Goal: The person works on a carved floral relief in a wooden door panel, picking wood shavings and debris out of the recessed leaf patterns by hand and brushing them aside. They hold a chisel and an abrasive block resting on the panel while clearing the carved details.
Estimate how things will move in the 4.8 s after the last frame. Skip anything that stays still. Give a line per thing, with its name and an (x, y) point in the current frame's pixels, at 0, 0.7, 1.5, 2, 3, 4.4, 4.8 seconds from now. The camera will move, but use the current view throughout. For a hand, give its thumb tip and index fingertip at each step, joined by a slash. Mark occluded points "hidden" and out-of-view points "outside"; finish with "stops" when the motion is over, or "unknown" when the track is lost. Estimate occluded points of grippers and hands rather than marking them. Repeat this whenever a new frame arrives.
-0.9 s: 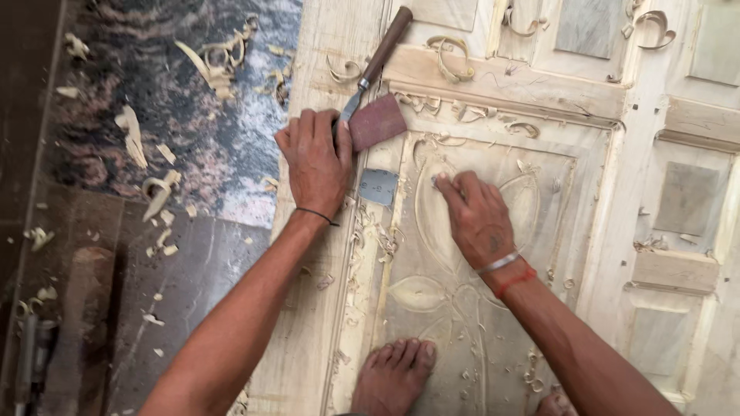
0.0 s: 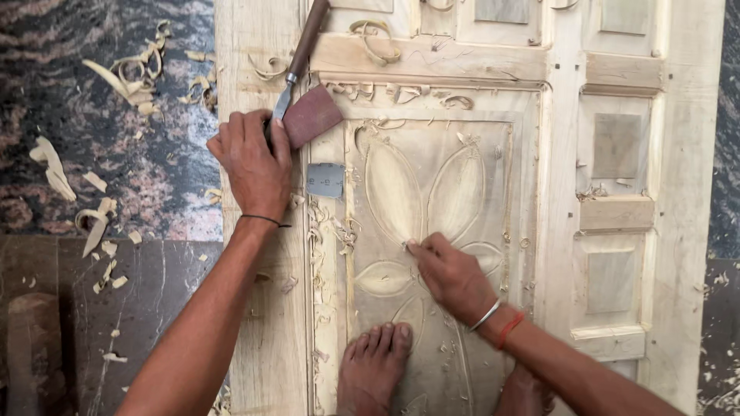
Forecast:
small folded piece of sandpaper: (410, 246) (525, 216) (527, 224) (501, 211) outside outside outside
left hand: (278, 121)/(269, 116) (255, 138)/(243, 123) (381, 205)/(394, 172) (340, 198)/(360, 171) (366, 278)/(391, 262) (422, 200)/(439, 145) (375, 236)/(428, 213)
right hand: (424, 262)/(412, 242) (523, 216)/(516, 205) (524, 213)/(524, 215) (500, 209)/(502, 204) outside outside outside

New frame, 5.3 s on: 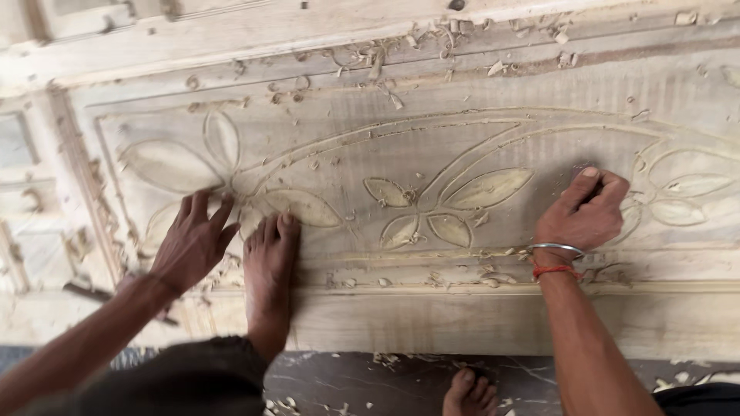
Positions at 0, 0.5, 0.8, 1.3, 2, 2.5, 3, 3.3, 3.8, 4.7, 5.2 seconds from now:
small folded piece of sandpaper: (593, 185) (609, 211) (610, 214) (517, 231) (403, 250) (409, 246) (412, 239) (418, 239) (415, 237) (415, 239) (400, 245)
left hand: (239, 230)/(231, 197) (328, 137)/(340, 113) (366, 124)/(383, 101) (365, 105)/(382, 85) (414, 109)/(430, 81) (414, 105)/(427, 84) (412, 104)/(424, 84) (412, 108)/(423, 87) (416, 106)/(426, 84) (417, 104)/(428, 83) (421, 104)/(433, 83)
right hand: (593, 169)/(590, 178) (613, 200)/(606, 212) (608, 210)/(607, 218) (475, 241)/(463, 248) (398, 237)/(401, 245) (406, 229)/(405, 235) (413, 224)/(409, 233) (418, 221)/(413, 231) (415, 224)/(412, 233) (411, 230)/(412, 232) (401, 236)/(401, 240)

